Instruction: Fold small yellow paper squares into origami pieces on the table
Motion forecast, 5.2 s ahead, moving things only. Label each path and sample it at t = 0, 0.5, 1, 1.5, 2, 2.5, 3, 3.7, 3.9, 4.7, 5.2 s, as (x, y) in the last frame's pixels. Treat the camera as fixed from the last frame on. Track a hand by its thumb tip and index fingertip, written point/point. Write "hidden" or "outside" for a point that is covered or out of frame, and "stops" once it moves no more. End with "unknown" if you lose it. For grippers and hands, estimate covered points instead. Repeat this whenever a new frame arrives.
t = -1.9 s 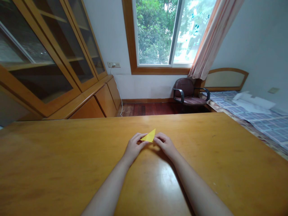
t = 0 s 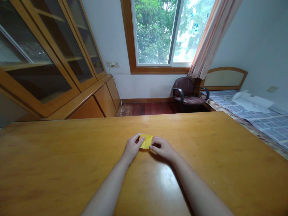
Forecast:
left hand: (145, 138)/(145, 137) (143, 136)/(142, 137) (143, 136)/(142, 131) (143, 137)/(144, 130) (143, 143)/(147, 140) (145, 143)/(147, 140) (147, 142)/(147, 142) (149, 143)/(147, 142) (149, 142)/(147, 141) (148, 143)/(148, 140) (147, 141)/(143, 131)
right hand: (150, 147)/(150, 149) (154, 139)/(154, 142) (154, 140)/(151, 138) (155, 143)/(150, 140) (156, 141)/(152, 140) (152, 143)/(150, 140) (151, 142)/(151, 142) (152, 139)/(153, 143) stops

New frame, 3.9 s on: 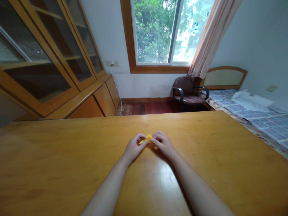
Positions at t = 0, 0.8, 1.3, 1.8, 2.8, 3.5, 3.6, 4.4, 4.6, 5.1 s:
left hand: (148, 141)/(146, 140) (148, 143)/(148, 139) (146, 140)/(143, 130) (146, 140)/(144, 132) stops

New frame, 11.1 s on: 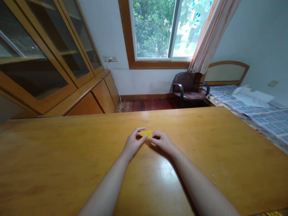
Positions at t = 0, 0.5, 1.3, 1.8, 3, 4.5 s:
left hand: (146, 136)/(145, 129) (146, 137)/(146, 129) (145, 135)/(144, 128) (143, 132)/(140, 126) (147, 136)/(146, 137) (146, 135)/(145, 139)
right hand: (149, 138)/(152, 142) (148, 140)/(151, 143) (150, 139)/(151, 141) (151, 137)/(151, 138) (151, 138)/(152, 141) (153, 134)/(154, 137)

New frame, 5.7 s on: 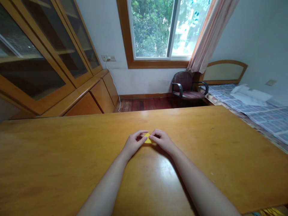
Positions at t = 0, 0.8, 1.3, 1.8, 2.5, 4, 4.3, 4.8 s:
small folded yellow paper: (148, 138) (148, 137) (146, 135) (144, 134) (145, 134) (147, 134) (148, 134) (150, 133)
left hand: (147, 137)/(148, 133) (147, 137)/(148, 132) (147, 137)/(147, 130) (145, 136)/(145, 128) (145, 136)/(146, 130) (146, 136)/(146, 131) (150, 140)/(149, 143) (150, 141)/(149, 140)
right hand: (150, 137)/(151, 140) (150, 136)/(151, 139) (150, 136)/(150, 133) (148, 140)/(144, 139) (148, 140)/(144, 140) (152, 134)/(152, 135) stops

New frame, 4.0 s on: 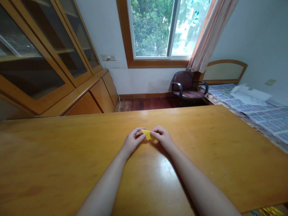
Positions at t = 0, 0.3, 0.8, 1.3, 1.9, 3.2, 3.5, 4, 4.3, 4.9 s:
left hand: (146, 135)/(146, 131) (149, 139)/(149, 143) (149, 140)/(149, 140) (149, 140)/(149, 140) (148, 138)/(146, 139) (146, 136)/(146, 138) (144, 135)/(144, 136) (142, 132)/(141, 133) (143, 133)/(142, 134) (146, 135)/(145, 138)
right hand: (151, 133)/(152, 135) (152, 132)/(152, 134) (152, 132)/(152, 134) (152, 132)/(152, 134) (149, 135)/(150, 138) (148, 136)/(148, 138) (150, 134)/(151, 137) (157, 128)/(157, 130) (149, 135)/(150, 133) (149, 136)/(149, 138)

